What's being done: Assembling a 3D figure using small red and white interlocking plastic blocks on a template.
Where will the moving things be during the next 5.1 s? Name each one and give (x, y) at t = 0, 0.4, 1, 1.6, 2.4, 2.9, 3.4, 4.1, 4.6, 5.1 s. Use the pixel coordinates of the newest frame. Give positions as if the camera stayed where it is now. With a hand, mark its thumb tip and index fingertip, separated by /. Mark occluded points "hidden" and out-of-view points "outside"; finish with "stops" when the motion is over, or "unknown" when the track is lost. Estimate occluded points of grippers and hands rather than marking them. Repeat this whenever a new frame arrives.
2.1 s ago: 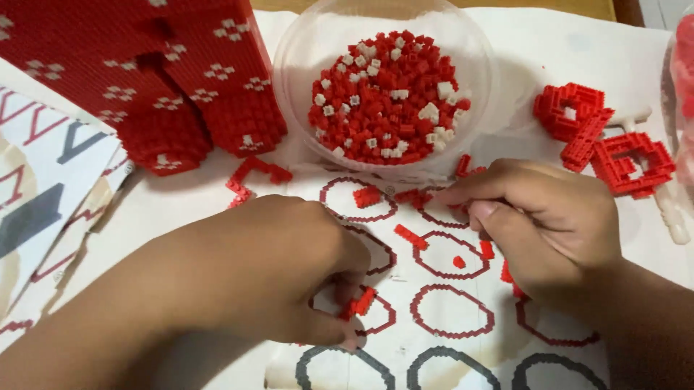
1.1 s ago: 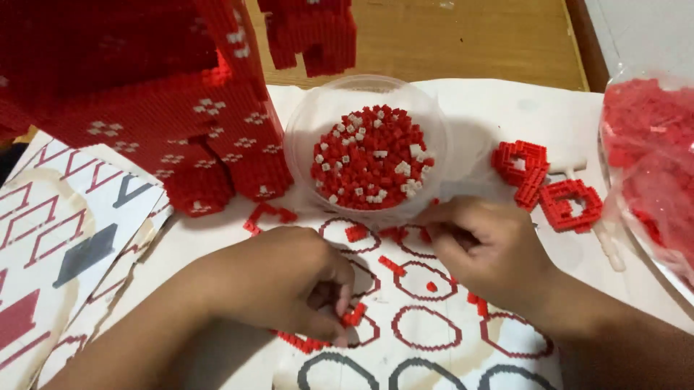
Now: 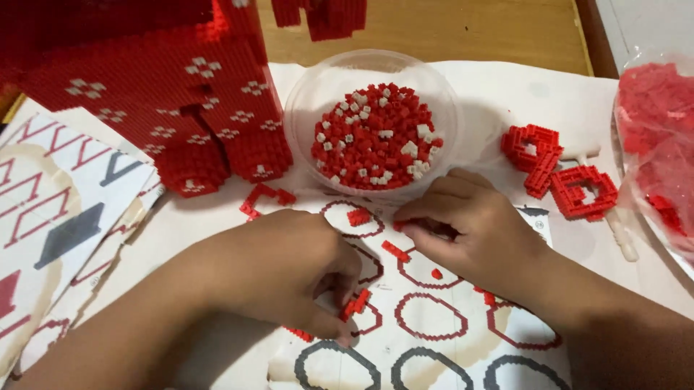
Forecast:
curved red block outline: (306, 335) (302, 339) (285, 339) (287, 337) (289, 338) (288, 337) (292, 338) (267, 337) stops
small red block piece: (400, 225) (399, 236) (380, 265) (359, 295) (354, 310) (351, 311) (351, 308) (341, 311) stops
left hand: (344, 345)/(328, 308) (338, 354)/(331, 314) (326, 350)/(321, 315) (332, 342)/(315, 309) (333, 346)/(315, 308) (335, 341)/(310, 303) (333, 345)/(309, 307) (298, 352)/(301, 311) stops
right hand: (402, 225)/(396, 219) (403, 240)/(400, 236) (395, 281)/(381, 274) (362, 287)/(353, 289) (367, 284)/(353, 301) (362, 294)/(351, 298) (374, 285)/(353, 296) (392, 278)/(377, 295) (384, 293)/(383, 303) (380, 294)/(372, 297)

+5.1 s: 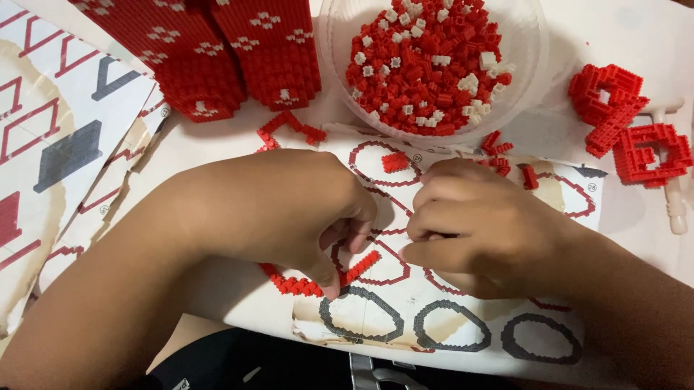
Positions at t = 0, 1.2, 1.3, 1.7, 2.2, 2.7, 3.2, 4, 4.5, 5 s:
long red block strip: hidden (451, 225) (450, 226) (426, 228) (448, 221) (399, 233) (395, 236) (379, 247) stops
left hand: (327, 296)/(329, 262) (334, 286)/(326, 266) (336, 290)/(327, 266) (414, 252)/(389, 229) (422, 229)/(414, 216) (371, 258)/(317, 237) (351, 282)/(321, 251) (346, 282)/(323, 244) stops
right hand: (417, 250)/(406, 252) (466, 233)/(463, 218) (456, 223)/(459, 218) (432, 234)/(434, 225) (448, 246)/(488, 214) (414, 236)/(401, 229) (406, 235)/(393, 227) (389, 246)/(378, 244) (389, 250)/(378, 243) (392, 248)/(387, 242)

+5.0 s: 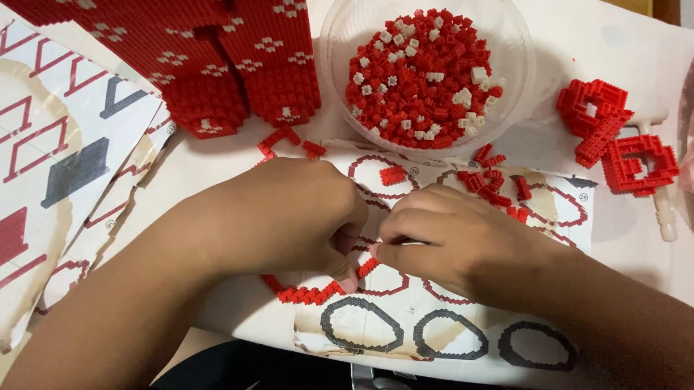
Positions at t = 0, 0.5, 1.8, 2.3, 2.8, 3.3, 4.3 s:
curved red block outline: (308, 295) (308, 296) (287, 296) (296, 296) (313, 298) stops
long red block strip: (376, 257) (386, 250) (360, 262) (376, 262) (396, 253) stops
short red block strip: hidden hidden hidden (516, 259) (516, 259) (506, 265) (433, 250)
left hand: (348, 290)/(327, 256) (348, 291)/(325, 258) (339, 281)/(322, 267) (366, 289)/(329, 274) (406, 225)/(342, 235) (352, 172)/(308, 239) (379, 273)/(337, 267)
right hand: (392, 258)/(387, 253) (392, 266)/(397, 265) (472, 194)/(444, 210) (534, 189)/(508, 195) (515, 238)/(521, 238) (512, 263)/(520, 259) (433, 255)/(436, 245)

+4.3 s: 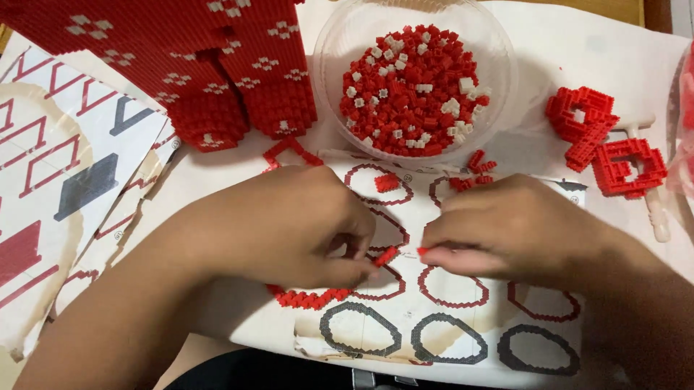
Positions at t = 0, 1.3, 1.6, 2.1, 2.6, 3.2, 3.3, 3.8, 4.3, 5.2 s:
curved red block outline: (309, 300) (308, 302) (308, 302) (306, 304) (305, 313) (299, 370) outside outside (599, 356) (674, 225)
short red block strip: (424, 252) (397, 250) (397, 250) (395, 253) hidden hidden hidden hidden hidden hidden
left hand: (373, 277)/(332, 271) (368, 268)/(349, 259) (368, 267)/(351, 257) (365, 266)/(353, 256) (387, 243)/(353, 264) (339, 201)/(325, 225) (330, 210)/(323, 227) (367, 204)/(390, 211) (385, 259)/(415, 240) (386, 274)/(392, 105)
right hand: (426, 258)/(428, 248) (405, 255)/(396, 248) (410, 251)/(394, 247) (401, 255)/(391, 251) (402, 261)/(396, 257) (396, 306)/(380, 302) (425, 335)/(409, 316) (554, 344)/(554, 301) outside (664, 237)/(664, 230)

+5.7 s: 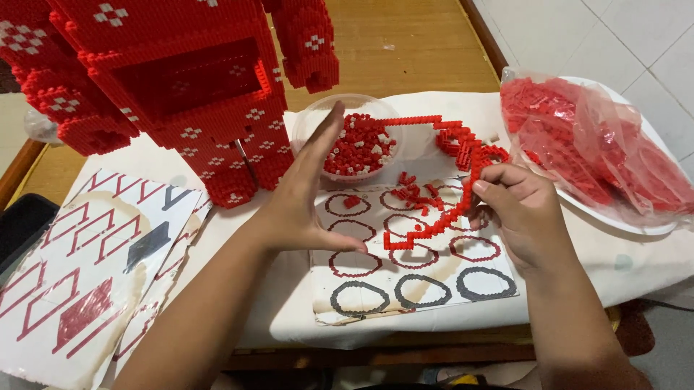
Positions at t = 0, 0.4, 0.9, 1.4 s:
curved red block outline: (475, 173) (474, 178) (451, 214) (447, 208)
left hand: (364, 252)/(341, 122) (357, 220)/(345, 132) (345, 181)/(350, 163) (338, 173)/(345, 162)
right hand: (476, 183)/(474, 182) (477, 186)/(477, 182) (454, 212)/(453, 217) (459, 227)/(454, 206)

